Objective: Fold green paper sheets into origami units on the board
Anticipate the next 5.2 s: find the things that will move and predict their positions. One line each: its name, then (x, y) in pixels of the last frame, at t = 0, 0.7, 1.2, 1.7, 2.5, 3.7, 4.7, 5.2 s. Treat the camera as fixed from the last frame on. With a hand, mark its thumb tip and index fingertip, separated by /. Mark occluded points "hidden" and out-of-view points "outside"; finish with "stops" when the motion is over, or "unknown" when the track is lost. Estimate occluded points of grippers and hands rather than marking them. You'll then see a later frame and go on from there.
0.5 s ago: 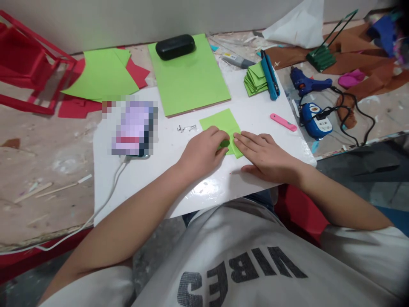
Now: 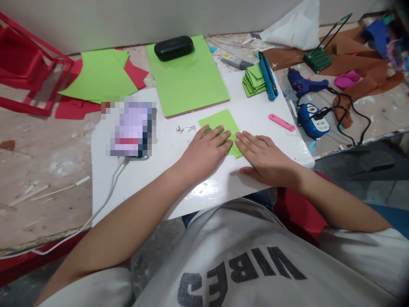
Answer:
small folded green paper: (224, 130) (227, 133) (226, 128) (224, 124) (210, 138) (213, 142) (212, 131) (215, 133)
left hand: (223, 149)/(233, 144) (223, 149)/(225, 131) (226, 141)/(229, 133) (219, 127)/(223, 119) (205, 122)/(210, 125) (216, 136)/(209, 138) (217, 133)/(204, 110) (221, 137)/(206, 118)
right hand: (239, 167)/(233, 141) (239, 186)/(241, 152) (242, 149)/(238, 139) (235, 120)/(229, 119) (216, 113)/(214, 122) (217, 114)/(212, 120) (205, 116)/(208, 112) (216, 97)/(227, 100)

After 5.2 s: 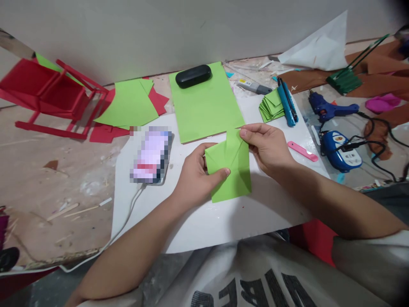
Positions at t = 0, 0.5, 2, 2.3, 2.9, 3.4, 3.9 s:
small folded green paper: (230, 166) (235, 165) (235, 155) (237, 154) (241, 139) (252, 164) (255, 167)
left hand: (236, 173)/(221, 149) (237, 166)/(216, 133) (224, 162)/(229, 160) (225, 162)/(229, 160) (218, 146)/(212, 148) (228, 167)/(230, 147) (240, 183)/(248, 181)
right hand: (233, 133)/(243, 130) (239, 126)/(248, 123) (238, 166)/(235, 155) (238, 162)/(235, 153) (256, 129)/(265, 128) (264, 159)/(280, 165) (261, 178)/(263, 153)

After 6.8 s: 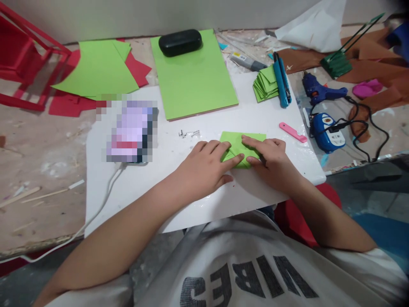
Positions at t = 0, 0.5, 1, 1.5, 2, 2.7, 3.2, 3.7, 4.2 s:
small folded green paper: (239, 148) (241, 150) (242, 149) (239, 149) (240, 149) (239, 151) (238, 149) (251, 149) (246, 161)
left hand: (227, 174)/(240, 156) (230, 174)/(236, 153) (236, 182)/(246, 163) (240, 191)/(245, 170) (239, 191)/(249, 166) (227, 149)/(225, 124) (228, 152)/(223, 123) (230, 152)/(232, 142) (235, 167)/(244, 161)
right hand: (250, 155)/(240, 141) (245, 159)/(240, 141) (261, 151)/(257, 135) (247, 169)/(239, 162) (239, 156)/(240, 130) (242, 165)/(252, 155) (243, 161)/(251, 157) (250, 157)/(254, 149) (261, 165)/(250, 168)

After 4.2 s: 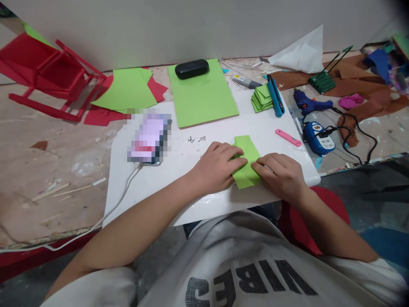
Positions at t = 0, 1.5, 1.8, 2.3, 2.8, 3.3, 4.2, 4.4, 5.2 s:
small folded green paper: (246, 162) (244, 154) (245, 154) (245, 154) (246, 154) (245, 153) (244, 153) stops
left hand: (237, 168)/(244, 163) (239, 163)/(239, 164) (236, 163)/(238, 160) (238, 160)/(241, 162) (239, 162)/(240, 164) (237, 162)/(238, 165) (228, 160)/(228, 167) (231, 167)/(235, 169) (244, 206)/(243, 173)
right hand: (260, 166)/(250, 168) (256, 162)/(255, 166) (255, 162)/(256, 167) stops

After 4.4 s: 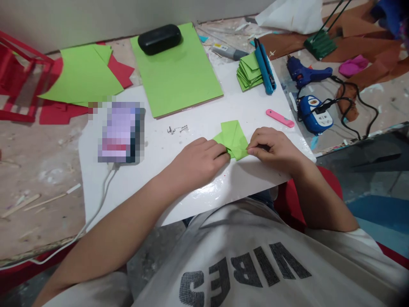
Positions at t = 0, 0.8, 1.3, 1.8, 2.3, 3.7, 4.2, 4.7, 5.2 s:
small folded green paper: (233, 140) (231, 141) (230, 141) (229, 142) (229, 141) (228, 140) (229, 139) (202, 135) (198, 132)
left hand: (220, 157)/(224, 158) (237, 196)/(234, 161) (236, 191)/(232, 160) (235, 190)/(222, 169) (244, 186)/(235, 162) (222, 161)/(224, 140) (224, 159)/(224, 137) (190, 124)/(200, 118) (194, 113)/(190, 110)
right hand: (246, 149)/(249, 155) (246, 149)/(249, 154) (246, 149)/(249, 155) (246, 148)/(248, 155) (246, 148)/(248, 154) (243, 155)/(229, 145) (242, 146)/(231, 144) (206, 117)/(206, 123) (185, 106)/(201, 119)

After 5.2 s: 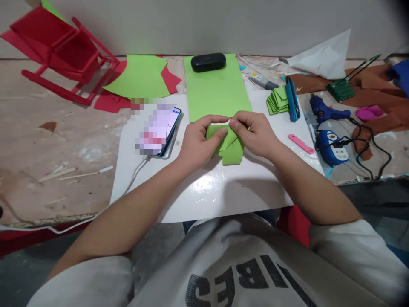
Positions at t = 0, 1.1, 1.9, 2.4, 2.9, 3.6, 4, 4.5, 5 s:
small folded green paper: (229, 143) (231, 148) (232, 135) (224, 129) (229, 116) (224, 128) (225, 131) (224, 133) (233, 130)
left hand: (233, 128)/(226, 124) (236, 135)/(226, 138) (232, 137)/(215, 127) (222, 122)/(207, 111) (224, 114)/(217, 125) (230, 133)/(221, 125) (230, 127)/(214, 117) (224, 121)/(208, 108) (229, 128)/(217, 116)
right hand: (225, 120)/(233, 132) (231, 121)/(230, 133) (239, 106)/(237, 118) (225, 130)/(230, 124) (230, 117)/(236, 120) (221, 136)/(223, 136) (222, 143)/(224, 137) (221, 145)/(222, 137) (225, 128)/(228, 126)

